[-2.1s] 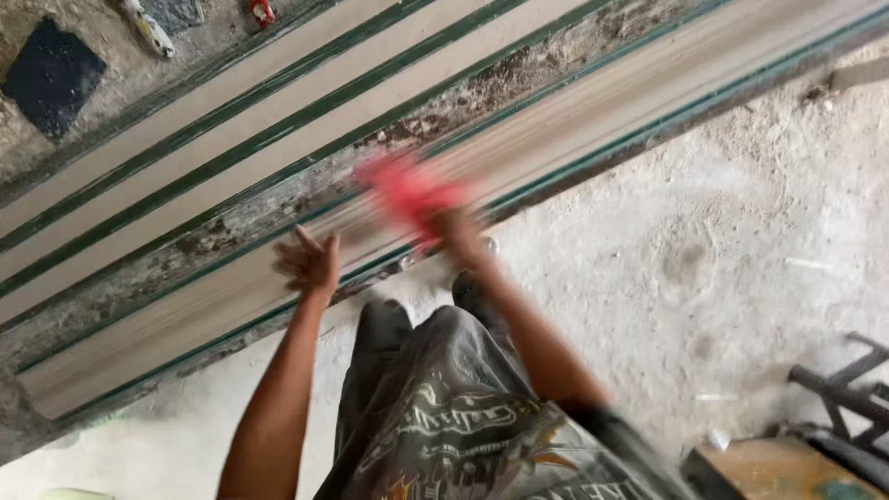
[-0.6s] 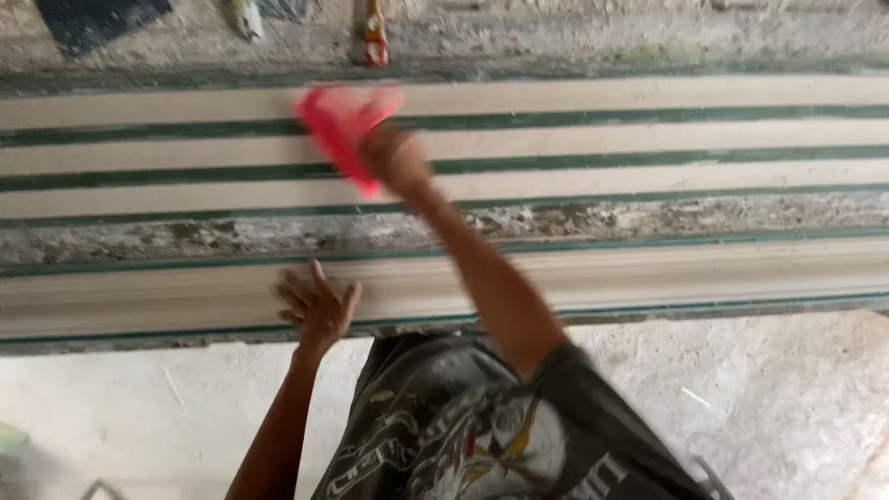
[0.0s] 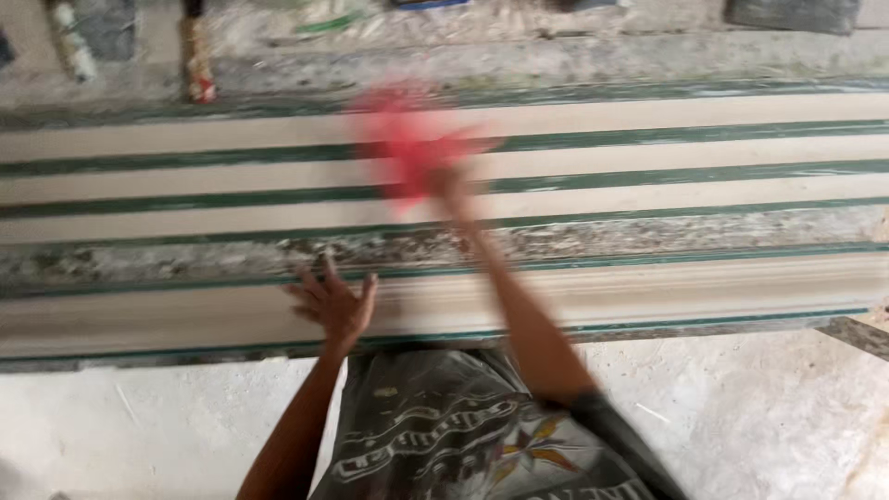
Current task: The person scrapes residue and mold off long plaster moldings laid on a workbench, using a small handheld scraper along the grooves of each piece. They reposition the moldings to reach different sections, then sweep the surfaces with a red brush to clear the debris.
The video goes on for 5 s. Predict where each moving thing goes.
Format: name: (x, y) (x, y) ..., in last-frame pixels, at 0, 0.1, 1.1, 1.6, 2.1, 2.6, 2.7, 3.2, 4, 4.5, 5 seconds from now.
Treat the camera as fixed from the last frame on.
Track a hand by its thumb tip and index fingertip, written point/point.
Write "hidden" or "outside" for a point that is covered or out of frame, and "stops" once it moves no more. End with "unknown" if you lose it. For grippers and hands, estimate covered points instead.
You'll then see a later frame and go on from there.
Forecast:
red hand brush with dustpan: (406, 142) (350, 193) (634, 259) (427, 277) (732, 309) (599, 293) (689, 295) (689, 247) (630, 260) outside (817, 289)
left hand: (376, 274)/(321, 251) (376, 276)/(321, 251) (367, 272)/(313, 242) (350, 290)/(319, 266) (411, 312)/(376, 280) (514, 290)/(473, 264) (545, 287)/(499, 260) (592, 288)/(533, 256) (602, 309)/(567, 253) (602, 311)/(570, 256) (591, 312)/(564, 253)
right hand: (449, 154)/(458, 164) (396, 187)/(412, 200) (649, 259)/(657, 251) (468, 282)/(467, 275) (737, 310)/(746, 307) (611, 302)/(611, 292) (705, 301)/(703, 293) (707, 257)/(700, 253) (677, 239)/(671, 237) outside (818, 297)/(823, 290)

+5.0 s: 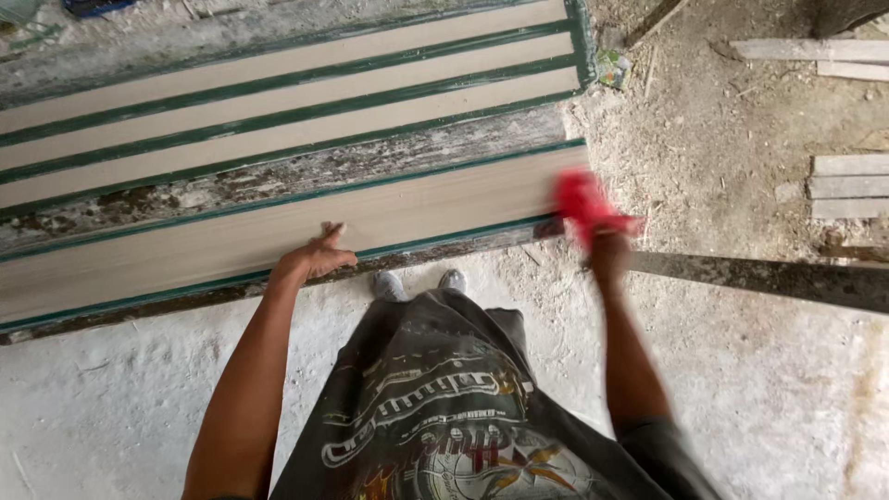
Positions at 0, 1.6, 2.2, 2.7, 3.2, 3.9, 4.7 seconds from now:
red hand brush with dustpan: (588, 208) (571, 36) outside (593, 52) (600, 89) (197, 265) outside
left hand: (362, 261)/(343, 215) (381, 267)/(377, 239) (355, 203)/(339, 188) (392, 197)/(379, 178) (377, 220)/(358, 204) (195, 279)/(192, 272) (31, 311)/(58, 303)
right hand: (589, 215)/(594, 208) (585, 25)/(607, 6) outside (602, 75)/(603, 60) (609, 114)/(614, 105) (251, 263)/(269, 266) outside

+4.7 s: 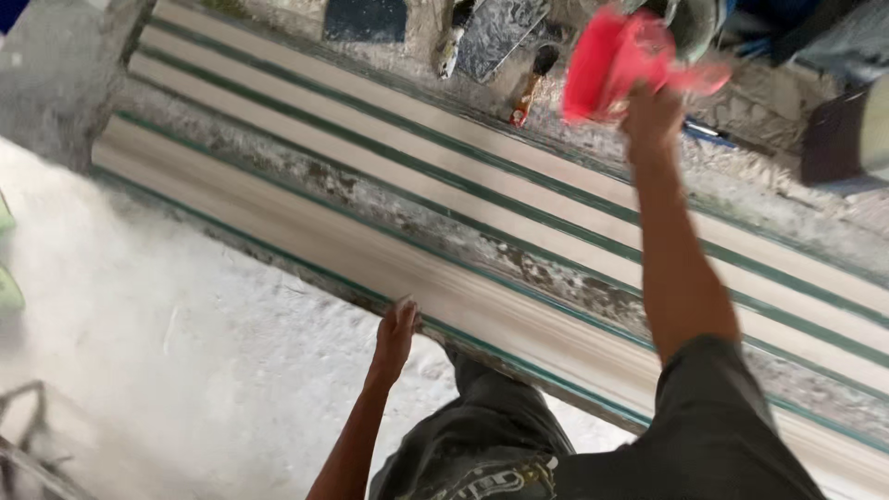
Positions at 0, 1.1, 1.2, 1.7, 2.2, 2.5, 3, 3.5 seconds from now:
red hand brush with dustpan: (628, 64) (635, 33) (635, 33) (635, 33) (635, 33) (635, 33) hidden hidden
paintbrush with red-tipped wooden handle: (532, 87) (543, 73) (561, 97) stops
left hand: (410, 306)/(410, 297) (406, 247)/(402, 240) (396, 253)/(389, 244) (339, 331)/(362, 277) (272, 239)/(267, 216) (178, 196)/(164, 181) (160, 191)/(164, 192) (156, 168)/(145, 174)
right hand: (644, 70)/(639, 76) (549, 107)/(560, 95) (543, 133)/(561, 116) (499, 383)/(537, 389) (526, 326)/(563, 351) (500, 316)/(542, 341) (397, 296)/(420, 312) (370, 282)/(386, 317)

